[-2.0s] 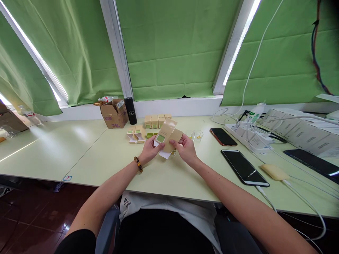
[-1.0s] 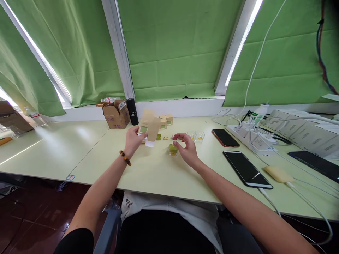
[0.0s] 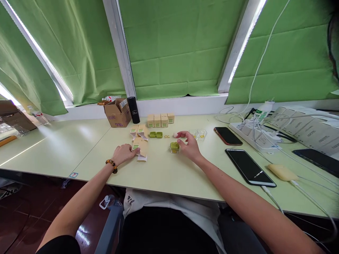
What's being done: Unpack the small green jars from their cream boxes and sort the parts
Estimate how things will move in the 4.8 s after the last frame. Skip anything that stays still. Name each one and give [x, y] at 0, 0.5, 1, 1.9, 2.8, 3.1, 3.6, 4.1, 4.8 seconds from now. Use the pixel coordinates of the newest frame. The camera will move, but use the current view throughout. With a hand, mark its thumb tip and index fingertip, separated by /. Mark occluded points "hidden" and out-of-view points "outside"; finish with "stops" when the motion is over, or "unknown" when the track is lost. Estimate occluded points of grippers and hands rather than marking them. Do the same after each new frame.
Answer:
green jar lid: [174, 145] [175, 146] [173, 143] [174, 135] [170, 137] [169, 139] [171, 147] [171, 146] [169, 136]
clear plastic jar body: [174, 150] [175, 150] [173, 148] [174, 141] [170, 141] [169, 143] hidden hidden [171, 151]
left hand: [139, 148]/[130, 155] [142, 139]/[138, 139] [164, 146]/[170, 135] [169, 140]/[168, 141] [173, 145]/[169, 135] [171, 145]/[170, 136] [173, 153]/[174, 149] [173, 154]/[171, 151] [169, 139]/[167, 133]
right hand: [178, 139]/[178, 135] [179, 149]/[176, 140] [173, 151]/[173, 142] [177, 139]/[175, 133] [172, 145]/[176, 134] [177, 141]/[175, 135] [173, 145]/[171, 146] [173, 144]/[173, 145] [176, 139]/[176, 138]

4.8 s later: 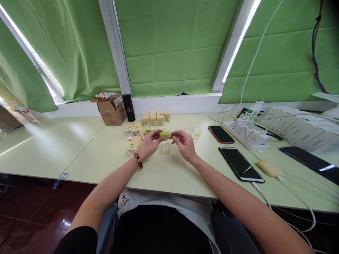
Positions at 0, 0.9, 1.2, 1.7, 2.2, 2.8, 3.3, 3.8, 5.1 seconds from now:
green jar lid: [165, 134] [156, 129] [156, 130] [157, 130] [157, 130] [157, 130] [157, 130] [161, 131] [169, 139]
clear plastic jar body: [166, 150] [175, 133] [185, 129] [196, 140] [197, 140] [196, 138] hidden hidden [198, 139]
left hand: [165, 137]/[163, 132] [155, 130]/[153, 128] [156, 130]/[154, 128] [157, 131]/[154, 129] [157, 131]/[155, 129] [157, 131]/[155, 129] [158, 131]/[155, 129] [159, 130]/[162, 134] [166, 141]/[169, 131]
right hand: [172, 137]/[171, 137] [181, 131]/[181, 135] [187, 130]/[187, 132] [205, 140]/[201, 138] [205, 139]/[201, 139] [205, 138]/[202, 137] [194, 136]/[191, 135] [177, 136]/[176, 129] [171, 136]/[168, 133]

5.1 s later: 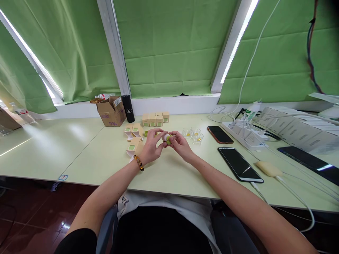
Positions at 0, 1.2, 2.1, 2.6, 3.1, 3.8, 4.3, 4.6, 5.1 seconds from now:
left hand: [165, 142]/[168, 132] [165, 143]/[168, 138] [165, 143]/[168, 141] [167, 144]/[167, 133] [167, 142]/[165, 135] [164, 140]/[166, 135] [162, 140]/[166, 135] stops
right hand: [171, 136]/[167, 134] [168, 139]/[163, 134] [169, 139]/[162, 137] [169, 136]/[164, 135] [169, 140]/[166, 133] [169, 142]/[164, 136] stops

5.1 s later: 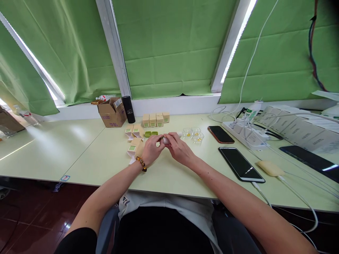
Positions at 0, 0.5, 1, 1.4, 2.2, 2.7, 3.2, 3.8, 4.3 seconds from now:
green jar lid: hidden hidden [164, 140] [164, 138] [160, 134] [160, 135] stops
white inner pod: [165, 140] [165, 140] [169, 138] [174, 132] [177, 133] [180, 135] [180, 137] [181, 137] hidden
left hand: [161, 141]/[166, 138] [161, 141]/[166, 139] [166, 144]/[165, 137] [164, 142]/[163, 134] [160, 138]/[158, 130] [161, 139]/[158, 131] [161, 140]/[158, 131] [162, 139]/[159, 131] [164, 138]/[163, 132]
right hand: [167, 143]/[162, 136] [167, 143]/[163, 137] [170, 139]/[168, 135] [178, 129]/[174, 133] [173, 137]/[177, 129] [187, 138]/[179, 135] [185, 139]/[180, 140] [185, 138]/[179, 134] [168, 145]/[166, 133]

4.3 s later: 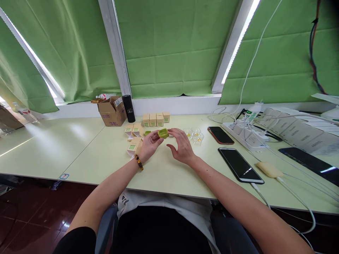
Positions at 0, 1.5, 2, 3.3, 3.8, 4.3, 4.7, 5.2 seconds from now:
green jar lid: [163, 133] [167, 140] [167, 142] [164, 140] [165, 143] [166, 142] [166, 141] [162, 139]
left hand: [165, 138]/[163, 132] [162, 140]/[164, 139] [163, 142]/[164, 142] [165, 145]/[165, 136] [163, 145]/[169, 137] [165, 145]/[168, 137] [166, 144]/[167, 137] [161, 143]/[162, 135]
right hand: [168, 144]/[167, 132] [167, 144]/[165, 134] [167, 145]/[164, 135] [171, 141]/[166, 139] [171, 141]/[166, 142] [170, 141]/[167, 145] stops

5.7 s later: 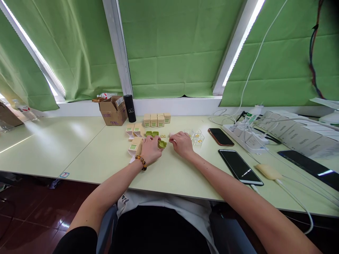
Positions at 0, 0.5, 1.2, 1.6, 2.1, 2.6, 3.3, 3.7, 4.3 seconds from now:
green jar lid: [162, 144] [160, 145] [158, 140] stops
left hand: [162, 150]/[161, 142] [160, 150]/[159, 145] [154, 143]/[154, 141] [154, 149]/[156, 150] [154, 148]/[155, 148] [151, 143]/[151, 140] [140, 142]/[136, 135] [141, 139]/[135, 134] [164, 149]/[163, 150]
right hand: [172, 139]/[171, 142] [169, 139]/[167, 142] [170, 144]/[168, 146] [168, 147]/[167, 149] [169, 147]/[167, 149] [168, 147]/[167, 150] [169, 147]/[167, 150] [168, 147]/[167, 150] [174, 122]/[171, 120]

